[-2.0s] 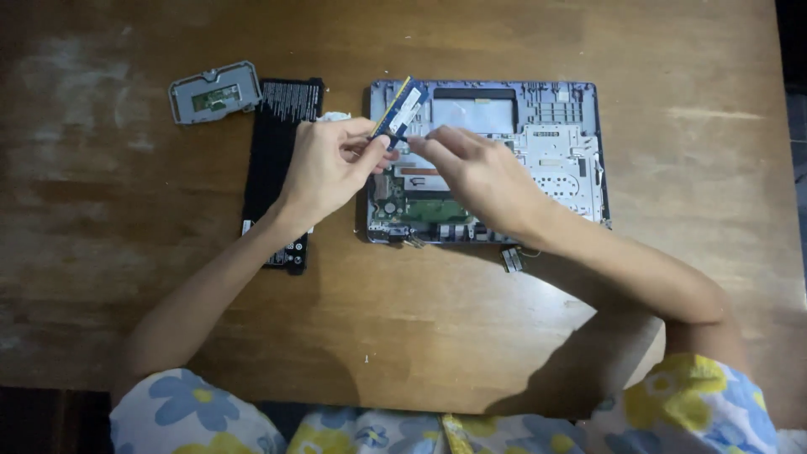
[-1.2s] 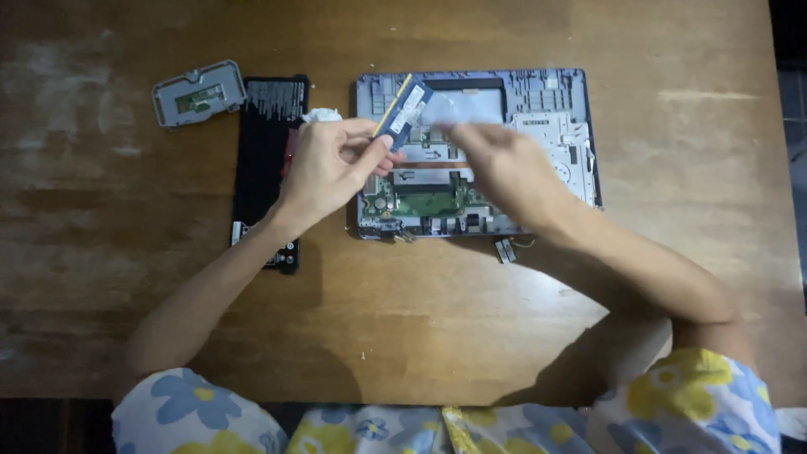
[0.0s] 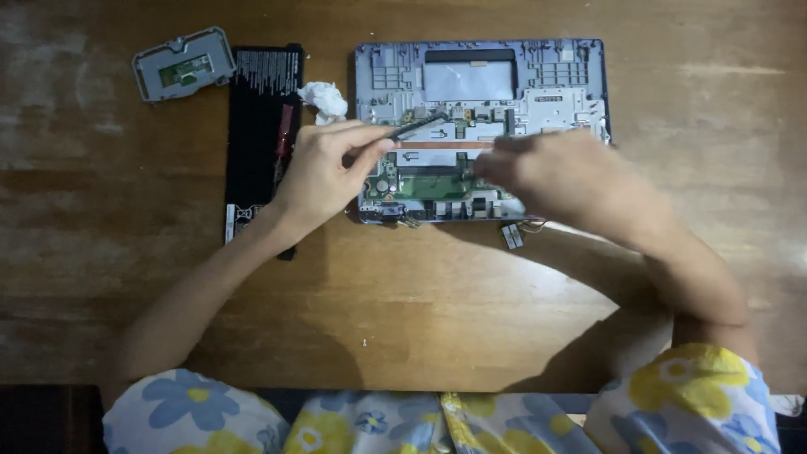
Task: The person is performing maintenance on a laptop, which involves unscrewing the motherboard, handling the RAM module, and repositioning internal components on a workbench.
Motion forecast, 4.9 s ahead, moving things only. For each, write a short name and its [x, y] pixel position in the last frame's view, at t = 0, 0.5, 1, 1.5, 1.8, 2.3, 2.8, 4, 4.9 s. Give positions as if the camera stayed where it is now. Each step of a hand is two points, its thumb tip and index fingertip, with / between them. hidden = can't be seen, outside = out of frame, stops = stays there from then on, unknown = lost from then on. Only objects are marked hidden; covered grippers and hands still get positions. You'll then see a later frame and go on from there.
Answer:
blue RAM module: [415, 127] [431, 154] [435, 188] [432, 185] [433, 184] [431, 184] [431, 186] [431, 186] hidden
thin black brush: [476, 148] [483, 190] [480, 220] [472, 226] [469, 225] [473, 214] [464, 179] [286, 64] [283, 78]
left hand: [389, 147]/[396, 127] [410, 178]/[421, 179] [400, 174]/[396, 176] [406, 202]/[412, 158] [404, 201]/[414, 158] [403, 202]/[410, 160] [424, 215]/[430, 167] [275, 86]/[259, 91] [406, 246]/[403, 243]
right hand: [515, 173]/[474, 173] [456, 192]/[453, 160] [462, 202]/[462, 204] [457, 201]/[458, 206] [456, 202]/[453, 202] [458, 203]/[460, 206] [474, 170]/[456, 161] [477, 206]/[466, 95] [498, 157]/[488, 140]

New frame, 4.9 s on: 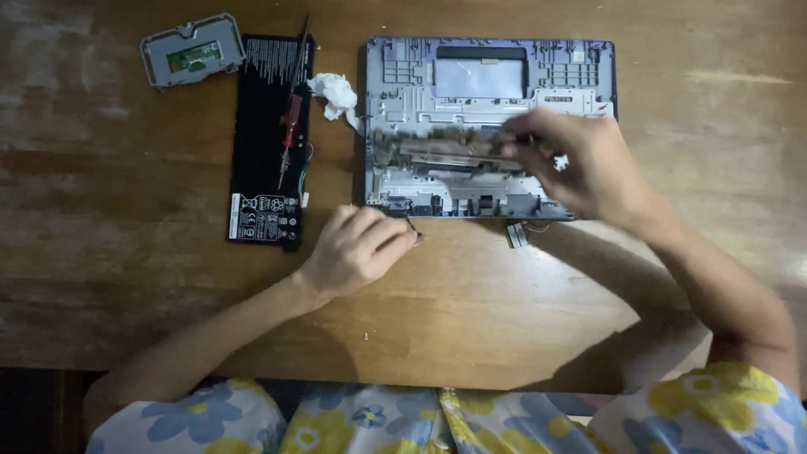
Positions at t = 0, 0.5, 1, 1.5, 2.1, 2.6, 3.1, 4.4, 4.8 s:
green laptop motherboard: [448, 151] [449, 169] [447, 169] [449, 165] [441, 160] stops
left hand: [411, 242]/[409, 239] [411, 240]/[401, 245] [412, 240]/[402, 245] [393, 210]/[392, 204] [371, 181]/[376, 141] [377, 189]/[381, 154] [377, 188]/[382, 153] [432, 232]/[439, 211] [434, 219]/[439, 209]
right hand: [508, 157]/[499, 139] [484, 201]/[473, 199] [482, 231]/[473, 146] [503, 226]/[473, 128] [482, 220]/[465, 119] [487, 224]/[464, 129] [487, 227]/[464, 145] [504, 212]/[493, 194] [495, 211]/[497, 199]

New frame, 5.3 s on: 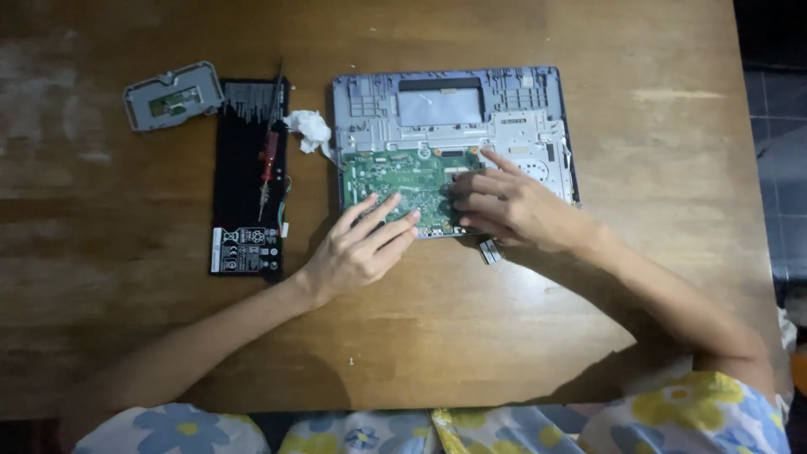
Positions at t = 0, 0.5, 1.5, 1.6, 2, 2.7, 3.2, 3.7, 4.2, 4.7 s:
red-handled screwdriver: [267, 172] [267, 172] [320, 141] [364, 148] [424, 153] [422, 166] [426, 165] [428, 167] [432, 161] [450, 129]
left hand: [410, 239]/[413, 233] [408, 240]/[411, 235] [242, 146]/[249, 129] [260, 141]/[272, 128] [356, 171]/[368, 165] [384, 175]/[390, 157] [387, 172]/[390, 164] [386, 164]/[391, 164] [387, 160]/[392, 159] [361, 141]/[362, 130]
right hand: [457, 223]/[458, 216] [453, 204]/[453, 201] [326, 142]/[326, 134] [379, 144]/[372, 141] [444, 145]/[431, 142] [447, 159]/[436, 175] [450, 156]/[438, 175] [448, 152]/[442, 192] [455, 148]/[444, 184] [477, 132]/[466, 131]

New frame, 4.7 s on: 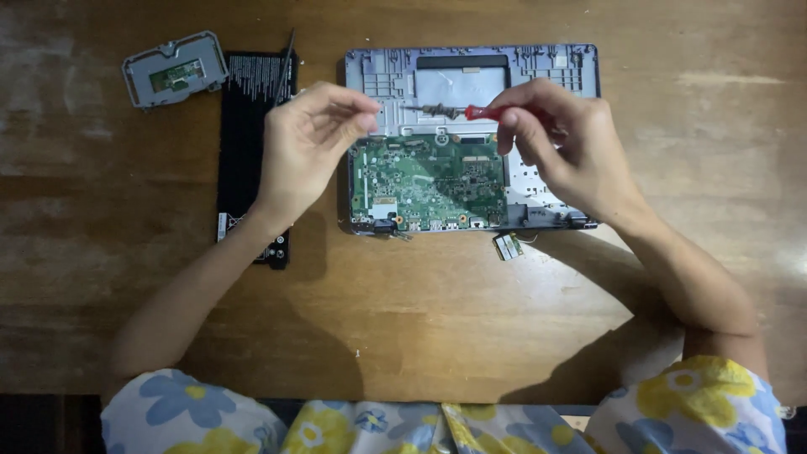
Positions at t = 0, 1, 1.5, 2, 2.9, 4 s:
red-handled screwdriver: [473, 112] [459, 136] [492, 123] [495, 115] [483, 121] [468, 122]
left hand: [372, 122]/[374, 110] [392, 138]/[396, 124] [413, 150]/[414, 118] [462, 242]/[454, 149] [463, 232]/[457, 149] [463, 233]/[457, 147]
right hand: [503, 116]/[490, 114] [484, 150]/[481, 127] [500, 134]/[505, 111] [500, 112]/[507, 103] [479, 125]/[482, 115] [472, 109]/[495, 100]

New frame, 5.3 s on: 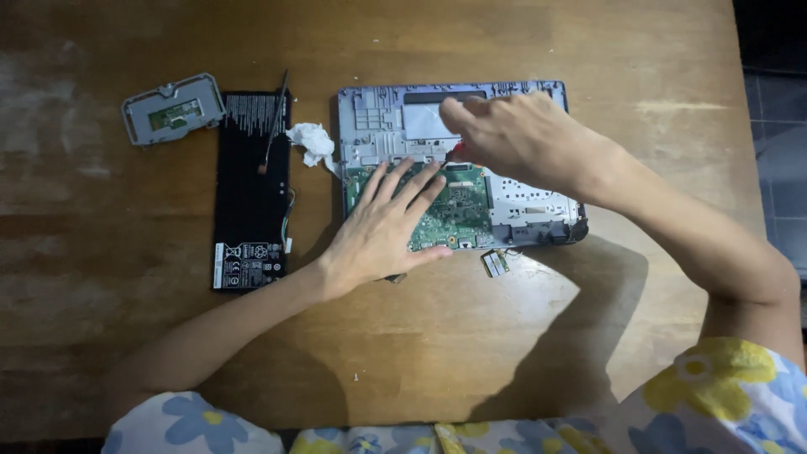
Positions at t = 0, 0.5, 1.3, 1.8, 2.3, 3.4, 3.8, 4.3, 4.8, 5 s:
right hand: [451, 152]/[461, 128] [454, 151]/[455, 130] [444, 149]/[473, 125] [449, 159]/[470, 131] [462, 138]/[461, 136] [471, 137]/[479, 142] [457, 149]/[455, 108] [471, 145]/[465, 132] [477, 148]/[483, 144] [466, 137]/[467, 132]

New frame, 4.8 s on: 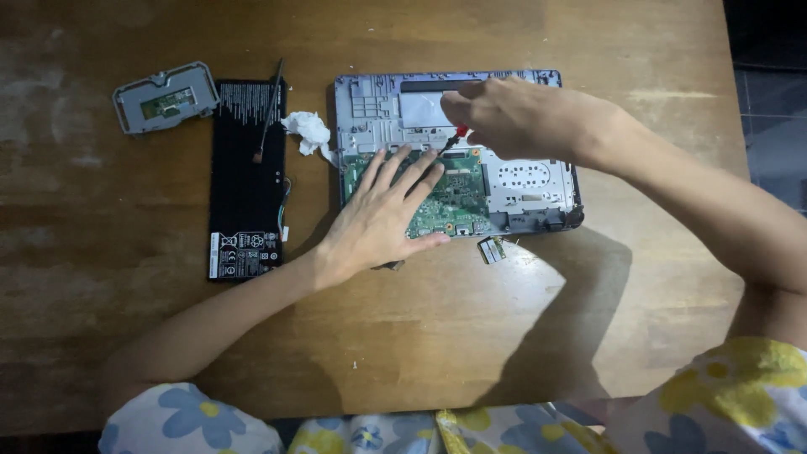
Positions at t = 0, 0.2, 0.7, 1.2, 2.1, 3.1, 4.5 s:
red-handled screwdriver: [462, 131] [449, 142] [449, 143] [449, 139] [450, 140] [449, 134] [446, 140]
right hand: [473, 135]/[478, 131] [461, 124]/[463, 119] [456, 119]/[467, 118] [449, 134]/[468, 117] [458, 135]/[449, 118] [458, 119]/[452, 109] [459, 123]/[455, 132]

